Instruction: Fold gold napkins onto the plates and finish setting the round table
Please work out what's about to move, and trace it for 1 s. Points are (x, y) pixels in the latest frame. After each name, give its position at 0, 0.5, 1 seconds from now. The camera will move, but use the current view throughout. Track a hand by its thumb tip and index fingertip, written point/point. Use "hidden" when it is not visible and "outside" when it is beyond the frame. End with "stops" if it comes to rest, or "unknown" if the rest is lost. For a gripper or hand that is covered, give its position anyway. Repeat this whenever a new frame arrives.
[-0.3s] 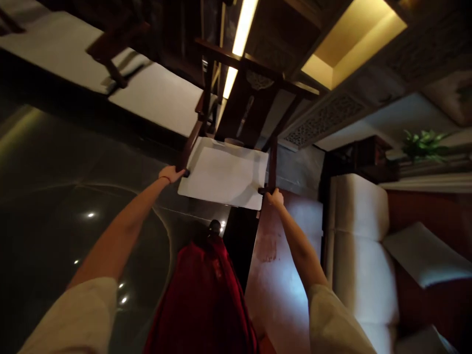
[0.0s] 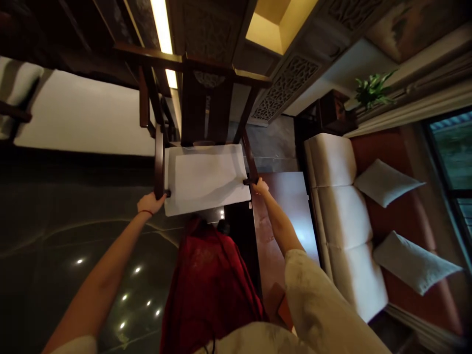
left hand: (166, 194)/(156, 198) (166, 193)/(155, 185) (153, 195)/(148, 190)

